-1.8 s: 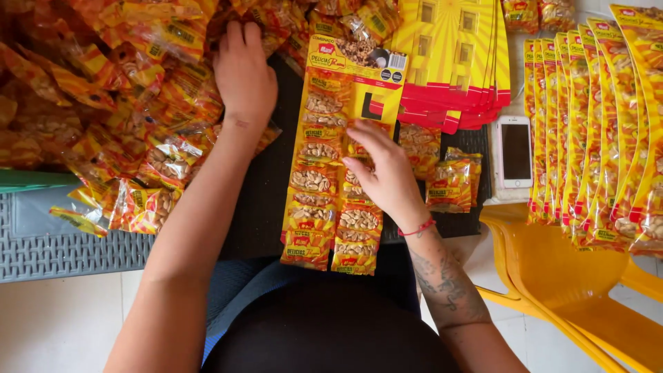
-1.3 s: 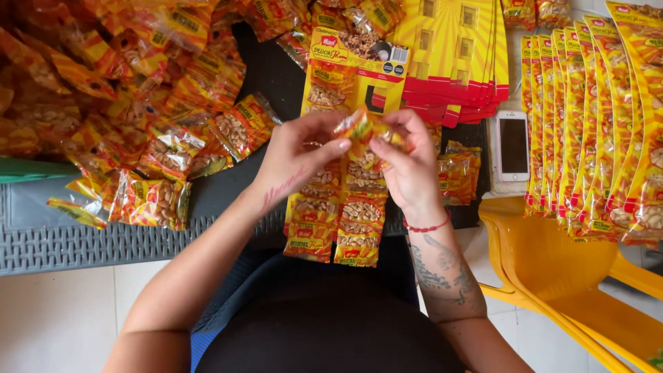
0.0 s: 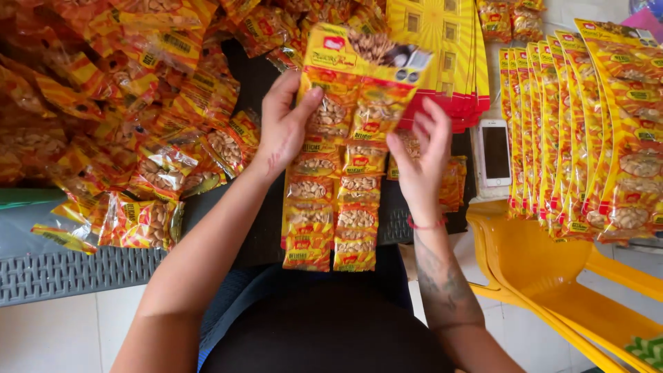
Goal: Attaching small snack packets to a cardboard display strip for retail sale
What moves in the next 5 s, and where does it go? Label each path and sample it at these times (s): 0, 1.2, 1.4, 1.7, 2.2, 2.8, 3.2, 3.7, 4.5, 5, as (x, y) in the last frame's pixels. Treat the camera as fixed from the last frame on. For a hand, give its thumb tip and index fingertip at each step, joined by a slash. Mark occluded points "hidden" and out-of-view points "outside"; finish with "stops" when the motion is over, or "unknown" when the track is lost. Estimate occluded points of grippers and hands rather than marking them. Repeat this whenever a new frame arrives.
yellow cardboard display strip: (347, 143) outside outside outside stops
yellow cardboard display strip: (431, 36) (431, 36) (431, 36) (428, 17) (427, 13) (410, 14) (358, 152) (329, 155) (329, 148) (318, 156)
orange peanut packet: (378, 112) outside hidden hidden hidden hidden hidden hidden hidden hidden
orange peanut packet: hidden hidden hidden hidden hidden hidden (219, 158) (293, 217) (329, 238) (306, 240)
left hand: (319, 86)/(322, 86) (341, 114)/(344, 114) (349, 116)/(352, 115) (374, 124)/(376, 82) (386, 149)/(390, 87) (375, 139)/(382, 102) (231, 171)/(240, 154) (318, 269)/(306, 241) (311, 213)/(301, 217) (239, 107)/(245, 96)
right hand: (383, 139)/(415, 105) outside unknown

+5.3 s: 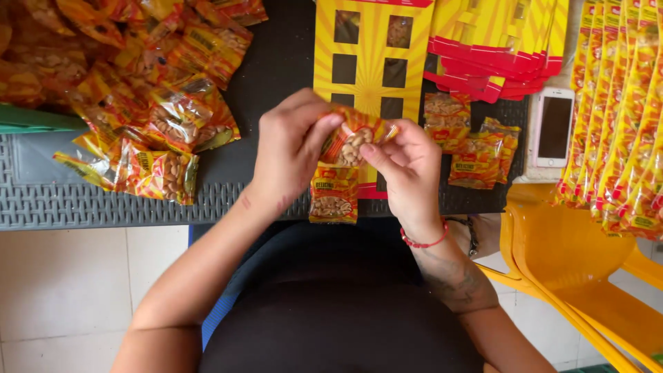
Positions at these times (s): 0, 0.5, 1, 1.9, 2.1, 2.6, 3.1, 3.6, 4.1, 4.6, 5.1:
orange peanut packet: (352, 140) (339, 177) (321, 142) (321, 150) (321, 150) (321, 150) (321, 150) (321, 150) (321, 150) (328, 147) (336, 149)
orange peanut packet: hidden hidden hidden (350, 112) (339, 148) (348, 173) (330, 119) (334, 111) (339, 103) (344, 96) (344, 96)
orange peanut packet: hidden hidden hidden (234, 60) (234, 60) (234, 60) (226, 62) (323, 115) (370, 107) (341, 61) (349, 63)
left hand: (339, 109)/(335, 130) (365, 169)/(356, 150) (315, 56)/(297, 21) (310, 85)/(322, 91) (319, 101)/(351, 106) (345, 177)/(336, 159) (269, 98)/(261, 49) (316, 108)/(324, 110) (345, 132)/(337, 131) (317, 143)/(325, 139) outside
right hand: (363, 142)/(371, 125) (346, 181)/(359, 165) (328, 150)/(325, 127) (380, 127)/(387, 132) (382, 142)/(365, 162) (356, 148)/(363, 138) (315, 122)/(329, 57) (327, 142)/(352, 94) (406, 101)/(411, 97) (345, 38)/outside (390, 65)/(364, 38)

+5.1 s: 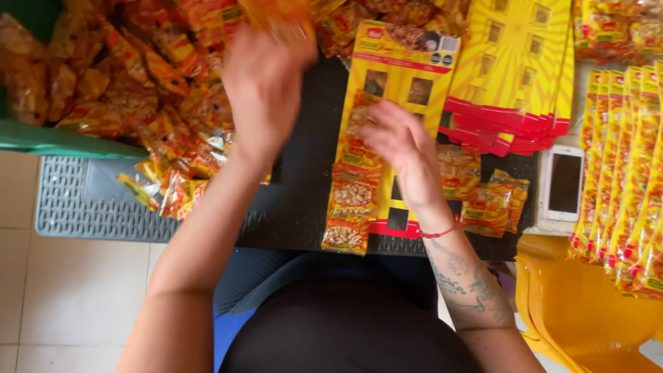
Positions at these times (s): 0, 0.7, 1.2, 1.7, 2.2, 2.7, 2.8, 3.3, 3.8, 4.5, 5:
orange peanut packet: (280, 21) (395, 186) (376, 75) (376, 85) stops
orange peanut packet: hidden hidden (243, 102) (253, 112) (331, 161) (389, 246) (399, 256) (399, 223) (398, 226) (395, 234) (395, 234)
orange peanut packet: hidden (293, 95) (293, 95) (293, 95) (293, 95) (293, 95) (293, 95) (293, 95) (309, 91) (437, 222) (401, 196)
left hand: (293, 45)/(292, 68) (291, 138)/(305, 138) (311, 155)/(323, 121) (248, 106)/(247, 102) (309, 176)/(310, 143) (380, 257)/(383, 219) (385, 261)/(396, 219) (390, 181)/(408, 164) (300, 87)/(292, 97) (394, 230)/(394, 224) (341, 202)/(341, 196)
right hand: (401, 126)/(381, 102) (381, 149)/(403, 143) (332, 92)/(361, 33) (318, 147)/(323, 118) (311, 176)/(333, 114) (390, 249)/(402, 236) (395, 255)/(404, 245) (412, 195)/(418, 190) (378, 235)/(392, 207) (456, 225)/(474, 212) (403, 170)/(402, 167)

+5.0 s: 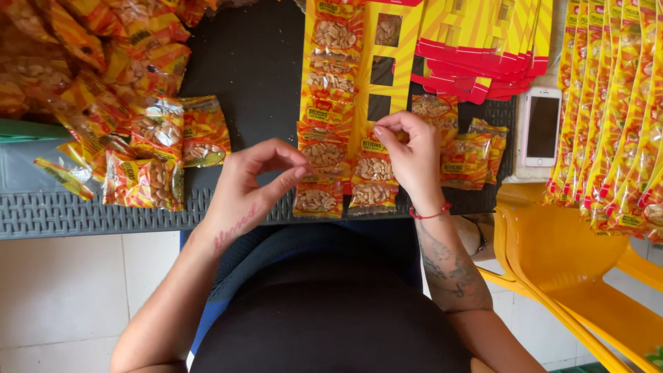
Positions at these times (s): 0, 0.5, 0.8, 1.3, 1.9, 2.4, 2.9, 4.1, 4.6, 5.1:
orange peanut packet: hidden outside (290, 72) (363, 180) (370, 123) (376, 126) stops
orange peanut packet: hidden hidden hidden hidden hidden (285, 9) (354, 177) hidden (373, 92) (373, 92)
orange peanut packet: hidden hidden hidden hidden hidden hidden hidden outside (148, 8) (416, 48)
orange peanut packet: hidden hidden hidden hidden hidden hidden hidden (296, 24) (243, 64) (219, 58)
left hand: (307, 171)/(307, 164) (270, 33)/outside (270, 72)/(266, 63) (361, 149)/(363, 150) (266, 14)/(283, 13) (270, 18)/(286, 25) (339, 197)/(342, 185) outside (116, 44)/(127, 20) (329, 105)/(340, 115)
right hand: (375, 129)/(373, 127) (338, 183)/(364, 125) (356, 168)/(372, 123) (383, 145)/(390, 142) (331, 152)/(357, 104) (380, 137)/(379, 117) (369, 153)/(365, 141) (352, 74)/(363, 32) (267, 62)/outside (467, 30)/(475, 30)

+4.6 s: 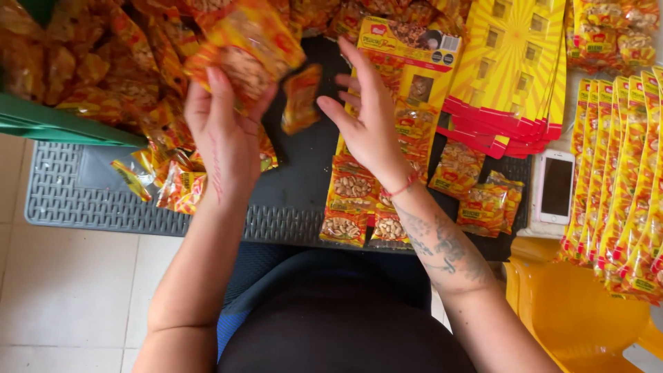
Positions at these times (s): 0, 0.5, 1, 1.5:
orange peanut packet: (247, 52) (445, 101) (427, 88) (421, 142)
orange peanut packet: (300, 98) (283, 92) stops
left hand: (219, 74)/(228, 58) (368, 139)/(376, 148) (374, 141)/(374, 126) (415, 111)/(412, 111)
right hand: (323, 99)/(342, 48) (490, 91)/(497, 91) (468, 87)/(488, 92) (438, 118)/(460, 98)

